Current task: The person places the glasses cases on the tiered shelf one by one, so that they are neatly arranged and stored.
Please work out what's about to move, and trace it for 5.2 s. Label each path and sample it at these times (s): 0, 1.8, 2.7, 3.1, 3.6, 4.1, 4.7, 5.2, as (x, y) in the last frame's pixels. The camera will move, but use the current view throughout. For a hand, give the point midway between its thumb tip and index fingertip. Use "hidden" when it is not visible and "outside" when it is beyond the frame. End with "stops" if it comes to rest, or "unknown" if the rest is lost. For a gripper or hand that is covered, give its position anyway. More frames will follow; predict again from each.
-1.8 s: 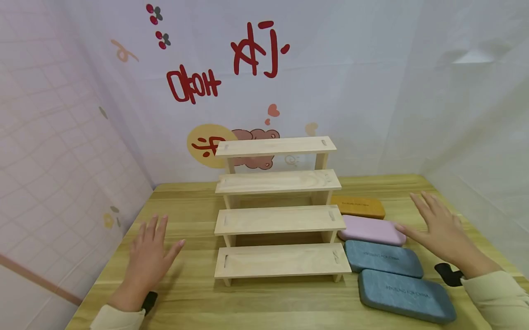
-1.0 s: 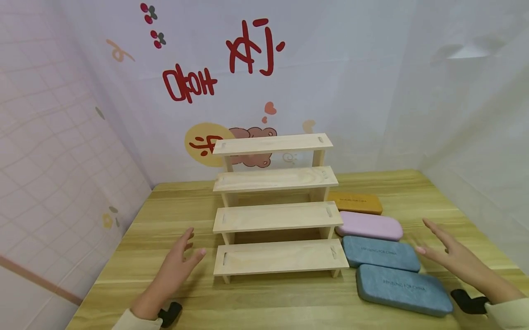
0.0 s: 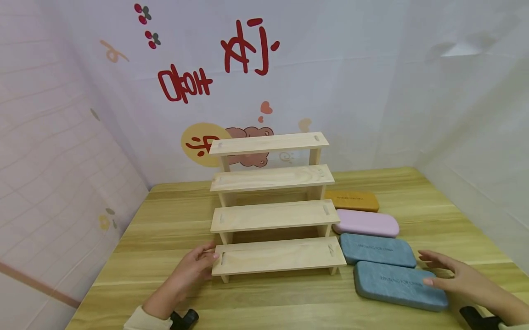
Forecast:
blue glasses case: (400, 286) hidden (392, 222) (371, 199) (346, 172) (322, 153) (294, 138) (284, 133)

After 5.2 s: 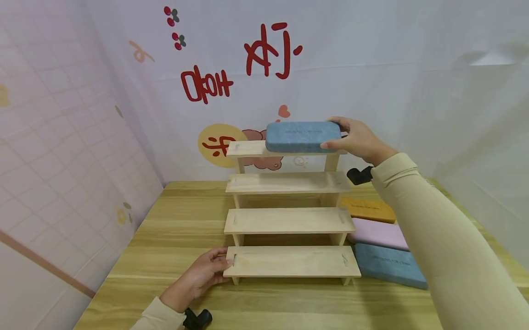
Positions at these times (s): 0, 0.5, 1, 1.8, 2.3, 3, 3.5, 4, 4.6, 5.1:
right hand: (323, 132) (313, 134) (312, 133) (312, 134) (316, 129) (354, 123) (384, 143) (411, 171) (428, 208) (432, 238)

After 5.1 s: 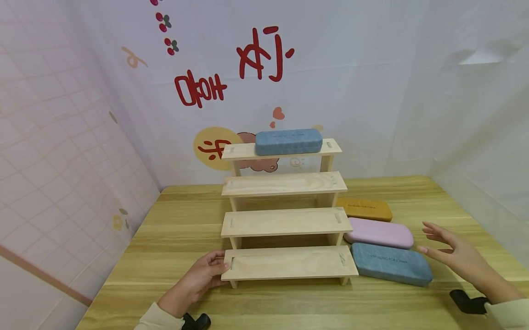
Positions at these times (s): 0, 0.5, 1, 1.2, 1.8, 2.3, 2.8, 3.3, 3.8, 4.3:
blue glasses case: (392, 263) (392, 263) (392, 263) (392, 263) (393, 263) (394, 263) (403, 259) (412, 238) (411, 212) (390, 195)
right hand: (426, 235) (425, 254) (420, 264) (419, 266) (416, 266) (417, 266) (428, 261) (439, 240) (438, 214) (417, 197)

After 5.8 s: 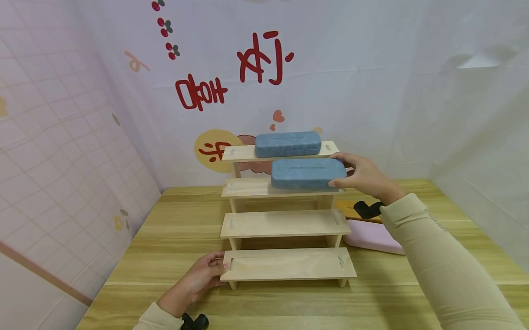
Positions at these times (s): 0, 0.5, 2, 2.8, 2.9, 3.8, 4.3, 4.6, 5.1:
blue glasses case: (309, 173) (297, 175) (292, 179) stops
right hand: (331, 170) (317, 170) (312, 174) (346, 180) (351, 183) (386, 209) (398, 219) (401, 225) (401, 235)

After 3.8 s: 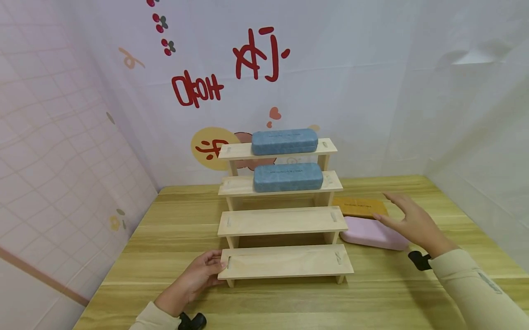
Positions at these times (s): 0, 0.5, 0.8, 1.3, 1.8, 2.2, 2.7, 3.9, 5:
pink glasses case: (374, 233) (374, 233) (374, 233) (374, 233) (376, 233) (376, 233) (377, 234) (392, 220) (374, 221)
right hand: (382, 206) (394, 216) (397, 222) (397, 232) (394, 236) (392, 236) (390, 236) (410, 222) (389, 220)

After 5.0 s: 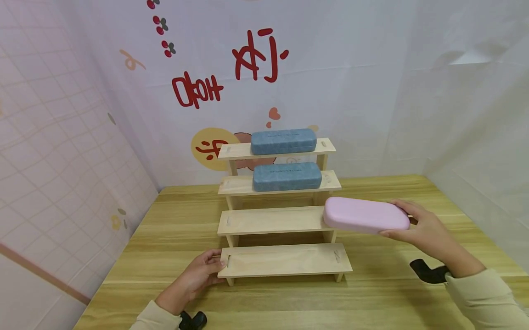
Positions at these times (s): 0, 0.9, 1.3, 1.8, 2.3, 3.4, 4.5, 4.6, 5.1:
pink glasses case: (367, 215) (328, 216) (314, 216) (300, 214) (295, 214) (290, 214) stops
right hand: (387, 218) (348, 217) (331, 217) (317, 214) (309, 214) (306, 213) (343, 208) (349, 207) (367, 203)

